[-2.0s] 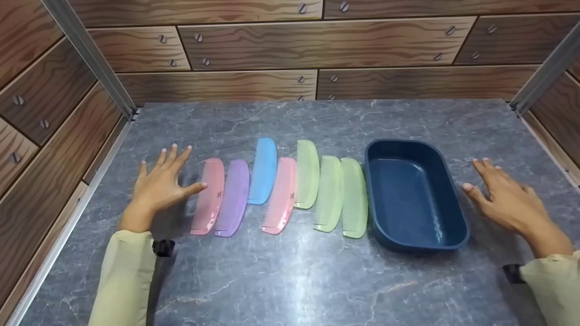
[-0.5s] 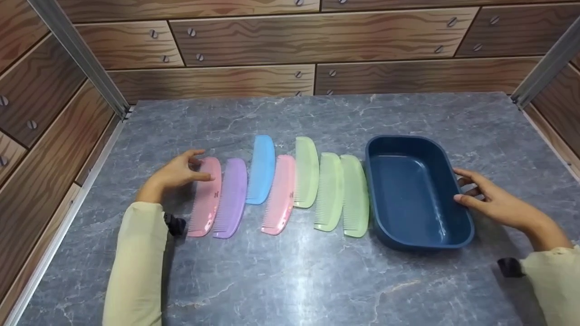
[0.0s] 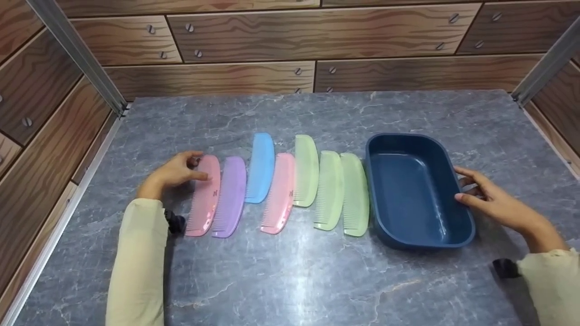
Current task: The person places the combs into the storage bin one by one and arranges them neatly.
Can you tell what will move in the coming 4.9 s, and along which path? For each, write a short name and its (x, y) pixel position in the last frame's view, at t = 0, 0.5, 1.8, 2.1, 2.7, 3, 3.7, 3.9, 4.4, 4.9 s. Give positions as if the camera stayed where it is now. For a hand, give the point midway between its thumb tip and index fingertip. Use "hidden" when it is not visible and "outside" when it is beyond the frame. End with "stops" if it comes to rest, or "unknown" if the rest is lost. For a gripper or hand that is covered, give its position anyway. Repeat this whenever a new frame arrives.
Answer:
pink comb: (204, 197) (204, 197) (203, 208) (203, 208) (202, 205) (200, 203) (197, 196) (199, 192) (207, 180) (223, 172)
left hand: (218, 169) (219, 171) (213, 180) (213, 179) (211, 175) (211, 172) (206, 163) (206, 159) (212, 147) (226, 138)

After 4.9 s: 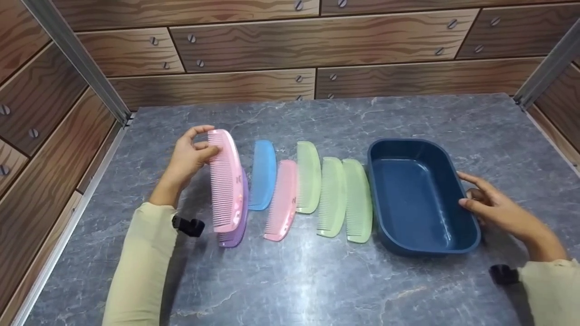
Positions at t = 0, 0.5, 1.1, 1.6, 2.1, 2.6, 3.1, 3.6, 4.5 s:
pink comb: (226, 180) (246, 174) (272, 173) (291, 172) (305, 173) (318, 174) (336, 176) (357, 175) (382, 177)
left hand: (229, 146) (245, 139) (271, 136) (291, 135) (301, 135) (314, 136) (327, 139) (345, 138) (366, 140)

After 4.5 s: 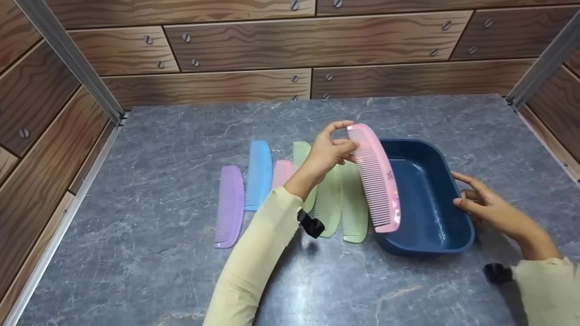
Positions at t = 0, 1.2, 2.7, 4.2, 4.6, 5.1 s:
pink comb: (378, 177) (387, 184) (384, 188) (392, 202) stops
left hand: (361, 141) (379, 148) (381, 154) (364, 147) (354, 146) (327, 142)

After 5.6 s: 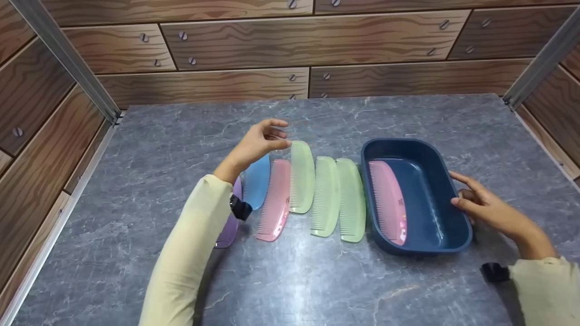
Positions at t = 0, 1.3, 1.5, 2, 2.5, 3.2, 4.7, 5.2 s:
left hand: (298, 140) (247, 156) (243, 159) (238, 166) (240, 171) (235, 176) (234, 180) (233, 181)

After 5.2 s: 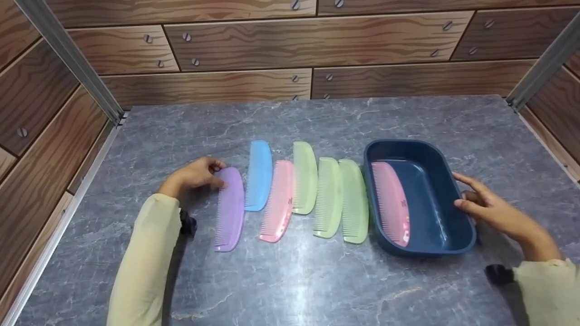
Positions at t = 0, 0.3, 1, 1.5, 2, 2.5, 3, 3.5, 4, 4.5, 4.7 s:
purple comb: (230, 209) (229, 209) (230, 210) (230, 215) (230, 218) (231, 219) stops

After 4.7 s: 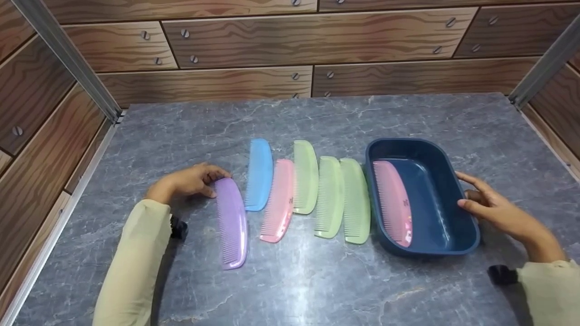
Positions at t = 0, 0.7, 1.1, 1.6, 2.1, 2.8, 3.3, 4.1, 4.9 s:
purple comb: (232, 223) (237, 222) (244, 217) (246, 211) (248, 209) (245, 206) (246, 202) (264, 191) (286, 179)
left hand: (234, 190) (229, 191) (229, 190) (229, 187) (234, 179) (243, 168) (245, 163) (262, 151) (283, 137)

